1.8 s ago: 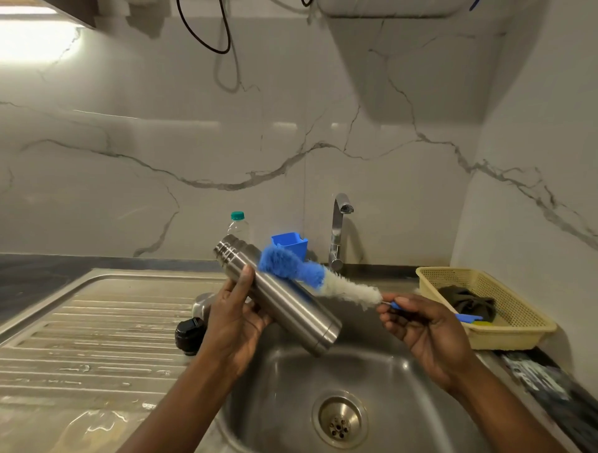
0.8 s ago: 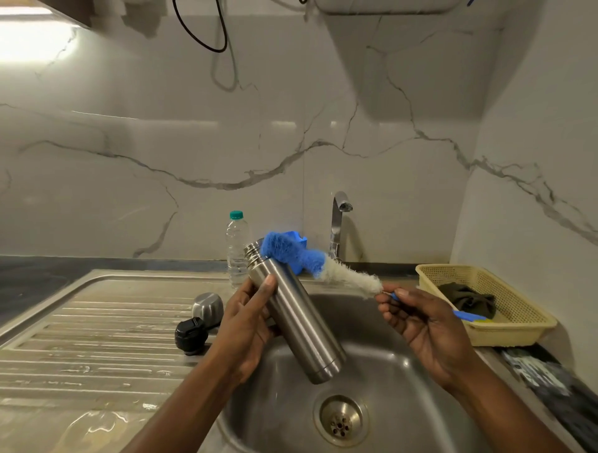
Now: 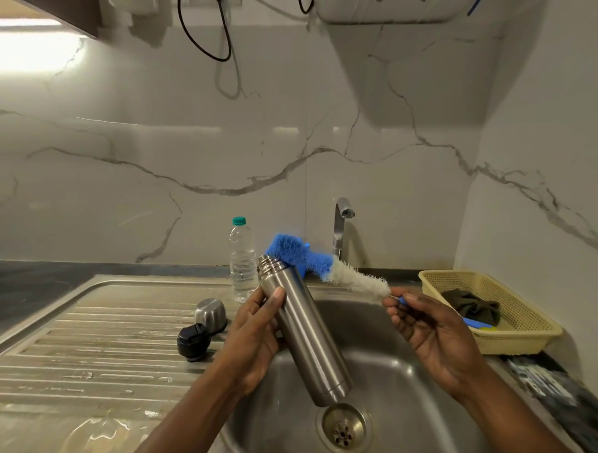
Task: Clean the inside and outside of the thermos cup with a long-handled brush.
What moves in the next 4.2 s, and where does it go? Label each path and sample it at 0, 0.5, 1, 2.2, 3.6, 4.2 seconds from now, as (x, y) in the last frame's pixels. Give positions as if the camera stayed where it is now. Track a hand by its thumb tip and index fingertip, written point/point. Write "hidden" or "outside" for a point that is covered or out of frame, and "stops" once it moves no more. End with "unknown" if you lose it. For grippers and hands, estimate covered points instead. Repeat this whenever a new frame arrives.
stainless steel thermos: (303, 330) (297, 316) (270, 297) (238, 289) (271, 299) (281, 308)
blue and white long-handled bottle brush: (363, 282) (355, 286) (364, 300) (396, 306) (366, 301) (375, 297)
left hand: (286, 297)/(289, 286) (270, 288)/(275, 274) (240, 275)/(248, 268) (218, 271)/(225, 273) (243, 278)/(255, 273) (255, 282)/(263, 271)
right hand: (407, 301)/(392, 293) (396, 305)/(380, 297) (411, 310)/(392, 305) (435, 307)/(422, 309) (411, 309)/(395, 308) (416, 304)/(401, 300)

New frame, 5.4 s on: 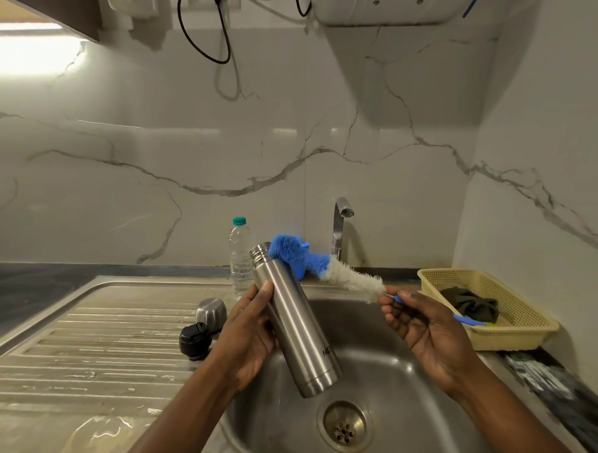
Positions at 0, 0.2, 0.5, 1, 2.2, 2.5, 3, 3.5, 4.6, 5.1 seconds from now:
stainless steel thermos: (294, 319) (295, 322) (281, 308) (272, 304) (238, 289) (237, 288) (245, 291) (281, 306) (293, 317) (277, 311)
blue and white long-handled bottle brush: (361, 282) (361, 282) (356, 291) (354, 299) (373, 306) (390, 305) (379, 308) (361, 291) (365, 281) (366, 300)
left hand: (273, 288)/(282, 279) (273, 288)/(282, 279) (256, 281)/(267, 276) (250, 280)/(256, 279) (221, 273)/(228, 274) (220, 272)/(227, 272) (226, 273)/(234, 273) (263, 283)/(263, 273) (275, 292)/(284, 279) (261, 282)/(264, 282)
right hand: (401, 296)/(385, 289) (402, 296)/(385, 289) (396, 302)/(380, 299) (398, 309)/(381, 307) (413, 310)/(400, 311) (433, 305)/(422, 306) (419, 312)/(405, 314) (403, 305)/(384, 301) (403, 297)/(389, 291) (409, 303)/(391, 301)

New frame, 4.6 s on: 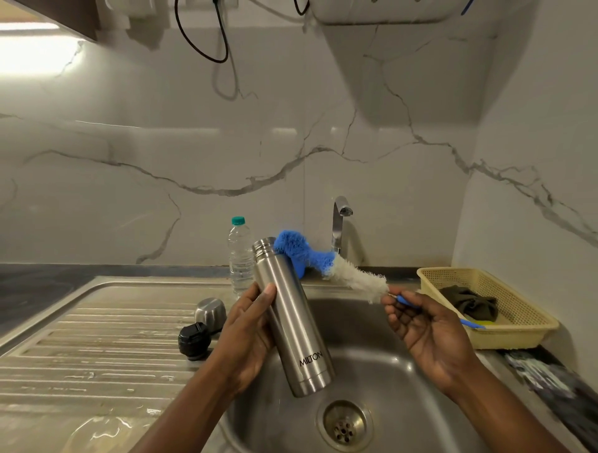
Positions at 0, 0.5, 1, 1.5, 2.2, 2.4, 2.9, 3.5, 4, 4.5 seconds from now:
stainless steel thermos: (292, 317) (276, 310) (261, 294) (236, 286) (237, 291) (247, 297) (259, 298) (287, 310) (295, 319) (285, 309)
blue and white long-handled bottle brush: (364, 280) (366, 299) (377, 301) (377, 302) (384, 303) (354, 301) (364, 298) (363, 284) (363, 276) (369, 286)
left hand: (274, 291)/(283, 278) (260, 282)/(263, 282) (244, 274)/(246, 268) (220, 272)/(225, 273) (212, 275)/(225, 275) (230, 274)/(231, 278) (247, 280)/(243, 277) (275, 292)/(275, 280) (285, 300)/(287, 283) (269, 289)/(277, 279)
right hand: (403, 296)/(388, 290) (409, 301)/(390, 299) (421, 301)/(403, 303) (420, 303)/(403, 306) (429, 303)/(412, 305) (400, 307)/(379, 308) (408, 303)/(389, 304) (408, 295)/(389, 292) (408, 292)/(389, 287) (411, 297)/(392, 292)

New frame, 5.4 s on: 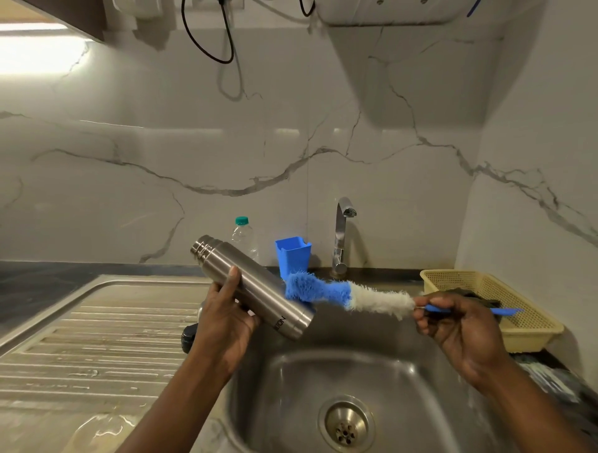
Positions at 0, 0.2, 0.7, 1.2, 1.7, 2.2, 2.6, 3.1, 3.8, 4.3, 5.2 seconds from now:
stainless steel thermos: (253, 287) (257, 289) (242, 283) (249, 286) (276, 300) (282, 309) (291, 314) (294, 320) (286, 315) (280, 306) (241, 287)
blue and white long-handled bottle brush: (389, 302) (370, 301) (389, 303) (390, 306) (365, 296) (364, 289) (362, 282) (369, 279) (352, 282) (355, 288) (399, 309)
left hand: (239, 274)/(242, 267) (241, 274)/(242, 268) (226, 271)/(229, 266) (231, 272)/(236, 269) (257, 282)/(262, 278) (269, 286)/(267, 276) (277, 289)/(283, 282) (283, 296)/(287, 282) (276, 287)/(281, 282) (269, 287)/(270, 281) (230, 274)/(230, 268)
right hand: (433, 302)/(419, 305) (415, 306)/(397, 308) (433, 303)/(418, 307) (433, 305)/(421, 309) (410, 306)/(390, 306) (411, 299)/(393, 297) (405, 297)/(387, 292) (411, 293)/(394, 287) (394, 297)/(375, 290) (399, 301)/(380, 297) (442, 306)/(437, 309)

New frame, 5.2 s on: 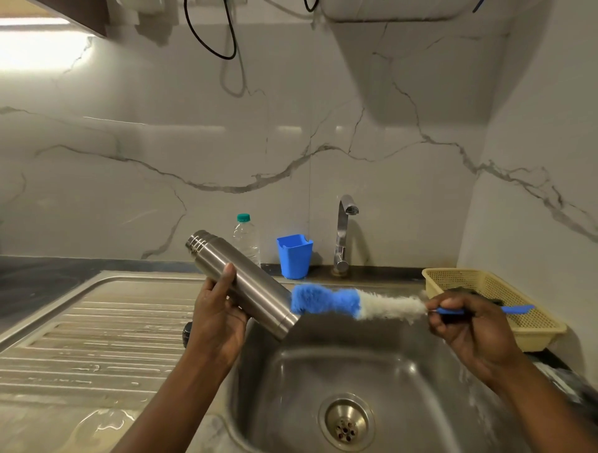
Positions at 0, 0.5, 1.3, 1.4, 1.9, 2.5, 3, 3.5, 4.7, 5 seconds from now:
stainless steel thermos: (243, 284) (239, 285) (264, 297) (276, 302) (292, 311) (286, 306) (250, 284) (234, 279) (220, 277) (231, 278)
blue and white long-handled bottle brush: (401, 307) (392, 307) (376, 302) (358, 293) (370, 282) (371, 285) (381, 306) (385, 296) (370, 292) (365, 294)
left hand: (231, 271)/(231, 265) (222, 270)/(224, 270) (250, 276)/(252, 274) (263, 280)/(263, 275) (278, 287)/(284, 279) (270, 283)/(277, 275) (229, 268)/(242, 263) (221, 269)/(220, 265) (218, 267)/(204, 261) (231, 270)/(215, 259)
right hand: (444, 304)/(439, 307) (431, 306)/(428, 310) (416, 307)/(402, 307) (399, 306)/(381, 305) (412, 296)/(395, 293) (413, 295)/(396, 292) (422, 306)/(411, 310) (425, 298)/(410, 301) (409, 295)/(390, 296) (405, 295)/(386, 297)

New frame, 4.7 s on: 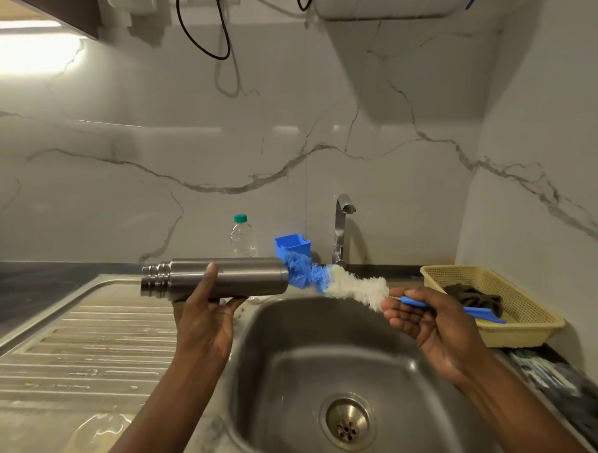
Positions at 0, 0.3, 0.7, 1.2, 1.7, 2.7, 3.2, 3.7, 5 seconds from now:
stainless steel thermos: (218, 278) (228, 279) (227, 279) (229, 278) (221, 278) (238, 282) (235, 281) (245, 284) (263, 296)
blue and white long-handled bottle brush: (368, 290) (363, 292) (362, 291) (364, 293) (368, 294) (365, 300) (374, 296) (371, 299) (392, 239)
left hand: (215, 268)/(202, 262) (228, 272)/(212, 261) (227, 270)/(209, 259) (227, 270)/(211, 260) (224, 268)/(206, 257) (239, 274)/(225, 263) (236, 275)/(218, 263) (248, 277)/(231, 264) (275, 289)/(250, 276)
right hand: (407, 293)/(388, 294) (403, 293)/(384, 295) (400, 292)/(381, 295) (404, 293)/(386, 297) (411, 288)/(392, 294) (402, 297)/(383, 306) (415, 289)/(395, 301) (408, 294)/(391, 306) (427, 216)/(412, 229)

